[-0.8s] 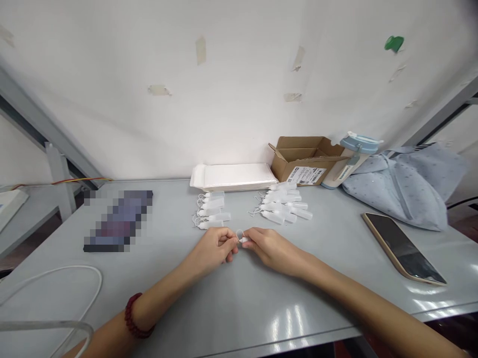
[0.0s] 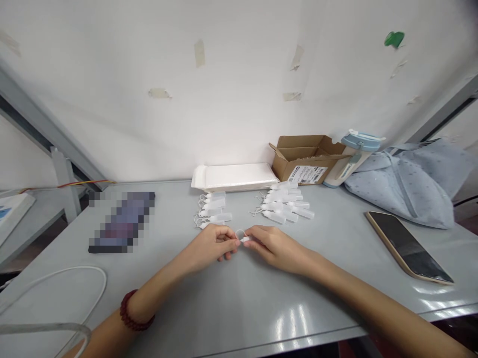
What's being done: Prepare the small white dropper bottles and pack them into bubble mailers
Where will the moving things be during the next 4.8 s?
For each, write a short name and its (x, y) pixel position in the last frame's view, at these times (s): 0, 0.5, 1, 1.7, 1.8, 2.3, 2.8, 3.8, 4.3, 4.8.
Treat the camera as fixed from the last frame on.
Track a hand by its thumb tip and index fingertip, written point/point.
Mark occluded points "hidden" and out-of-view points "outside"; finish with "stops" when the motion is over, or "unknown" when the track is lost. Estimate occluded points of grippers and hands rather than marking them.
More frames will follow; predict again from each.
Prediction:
small white dropper bottle: (248, 240) (222, 231) (219, 234) stops
small white dropper bottle: hidden hidden (271, 207) (262, 208) (260, 212) (253, 219) (252, 220) (246, 230) (250, 227) (254, 230)
left hand: (242, 241)/(240, 249) (210, 230)/(204, 240) (205, 238)/(192, 248) (212, 231)/(196, 244) (217, 227)/(206, 242) (234, 228)/(235, 236) (233, 221)/(233, 233) (236, 222)/(234, 235) (238, 226)/(238, 238) (241, 230)/(237, 246)
right hand: (247, 242)/(247, 247) (273, 207)/(268, 208) (276, 208)/(268, 204) (271, 210)/(263, 206) (268, 213)/(260, 209) (265, 221)/(257, 217) (265, 217)/(257, 217) (255, 238)/(244, 229) (258, 232)/(250, 223) (256, 231)/(253, 228)

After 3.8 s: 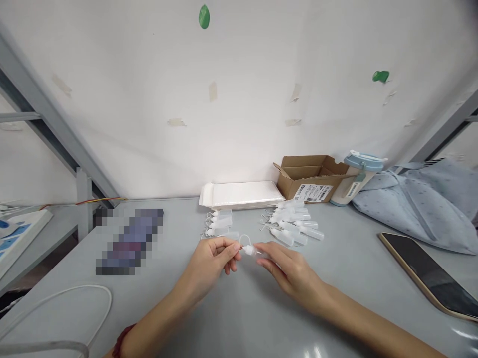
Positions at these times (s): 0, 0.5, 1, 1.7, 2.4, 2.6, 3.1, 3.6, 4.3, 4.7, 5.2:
small white dropper bottle: (254, 251) (258, 248) (262, 251) (261, 254) (260, 255) (260, 255) (223, 223) (225, 232) stops
small white dropper bottle: (283, 237) (283, 237) (283, 237) (283, 237) (283, 237) (283, 237) (283, 237) (283, 237) (283, 237) (280, 241) (273, 253)
left hand: (243, 242)/(242, 256) (246, 247)/(246, 259) (249, 251)/(245, 268) (248, 255)/(246, 272) (250, 257)/(246, 274) (251, 257)/(247, 271) (211, 223)/(208, 232) (215, 232)/(209, 243) (209, 228)/(205, 236) (211, 228)/(209, 235) (218, 239)/(208, 246)
right hand: (263, 260)/(252, 249) (266, 253)/(258, 244) (265, 252)/(261, 249) (264, 256)/(259, 248) (263, 257)/(259, 250) (263, 257)/(259, 251) (279, 228)/(275, 227) (282, 231)/(279, 231) (282, 234)/(279, 233) (280, 238)/(277, 234) (267, 247)/(266, 246)

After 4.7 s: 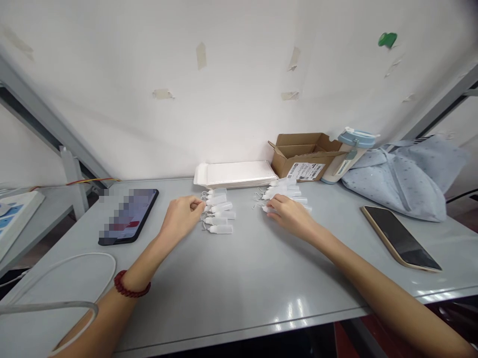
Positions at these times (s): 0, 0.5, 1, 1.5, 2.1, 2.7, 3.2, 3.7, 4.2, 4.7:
small white dropper bottle: (269, 210) (261, 220) (255, 218) (256, 219) (261, 211) (253, 223) (253, 222) (253, 223) (253, 224) (253, 228)
left hand: (206, 204)/(204, 212) (213, 214)/(203, 220) (234, 222)/(233, 209) (240, 227)/(244, 232) (235, 221)/(236, 226) (238, 224)/(239, 227) (238, 222)/(239, 224) (238, 222)/(238, 223) (239, 224)/(239, 226) (241, 229)/(239, 231)
right hand: (271, 213)/(269, 210) (259, 221)/(258, 220) (254, 221)/(249, 222) (257, 217)/(249, 220) (262, 208)/(256, 213) (255, 220)/(248, 225) (255, 219)/(248, 224) (255, 220)/(247, 225) (255, 221)/(247, 226) (254, 226)/(245, 230)

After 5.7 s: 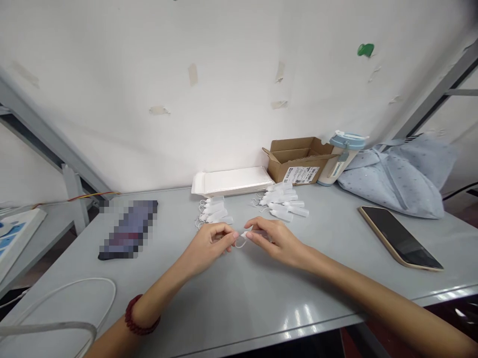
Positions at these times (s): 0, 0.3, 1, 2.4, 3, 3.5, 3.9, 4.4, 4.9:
small white dropper bottle: (252, 233) (246, 225) (244, 229) (249, 224) (240, 222) (221, 222) (218, 225) (216, 232) hidden
small white dropper bottle: hidden hidden hidden hidden hidden hidden (268, 201) (263, 205) (251, 219)
left hand: (239, 233)/(235, 246) (231, 224)/(229, 237) (234, 230)/(233, 244) (231, 226)/(233, 240) (227, 225)/(223, 236) (208, 221)/(201, 233) (206, 224)/(200, 235) (208, 213)/(199, 229) (235, 232)/(235, 238)
right hand: (248, 234)/(245, 231) (253, 225)/(248, 227) (252, 224)/(246, 231) (258, 216)/(257, 226) (259, 217)/(258, 217) (275, 205)/(267, 202) (276, 203)/(269, 201) (268, 202)/(264, 201) (259, 211)/(255, 217)

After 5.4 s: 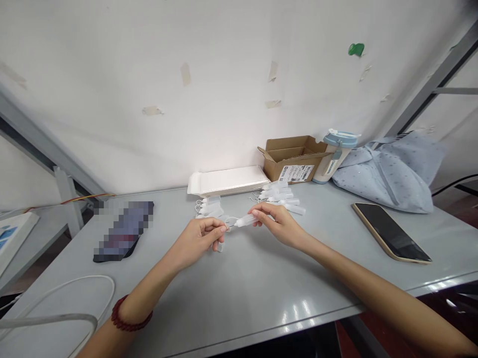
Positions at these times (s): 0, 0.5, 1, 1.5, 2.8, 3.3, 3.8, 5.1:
small white dropper bottle: (246, 221) (245, 222) (246, 224) (244, 225) (243, 228) (239, 231) (238, 230) (237, 236)
right hand: (253, 211)/(249, 219) (253, 212)/(249, 220) (252, 214)/(248, 221) (251, 217)/(248, 225) (250, 220)/(248, 230) (246, 229)/(246, 245) (246, 228)/(247, 243) (243, 235)/(237, 237)

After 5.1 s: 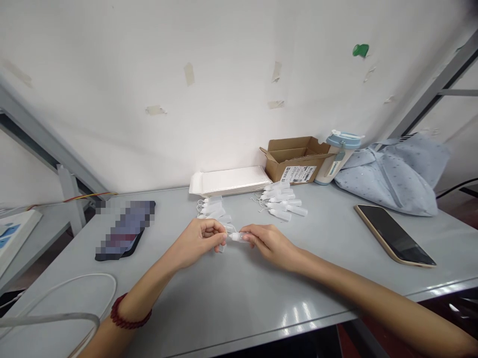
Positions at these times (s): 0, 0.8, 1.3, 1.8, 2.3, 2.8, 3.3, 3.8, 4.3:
small white dropper bottle: (239, 237) (241, 233) (214, 204) stops
small white dropper bottle: (281, 214) (281, 214) (281, 214) (281, 214) (281, 214) (281, 214) (271, 215) (257, 224) (253, 228)
left hand: (228, 235)/(226, 241) (230, 232)/(229, 242) (202, 207)/(199, 216) (199, 207)/(198, 210) (195, 212)/(197, 203) (197, 208)/(201, 202) (206, 215)/(212, 210) (223, 227)/(226, 220) (235, 237)/(236, 240)
right hand: (244, 235)/(238, 238) (246, 231)/(242, 236) (259, 211)/(258, 217) (267, 204)/(265, 208) (266, 204)/(266, 208) (271, 211)/(273, 209) (267, 222)/(267, 220) (253, 226)/(253, 225) (250, 232)/(247, 229)

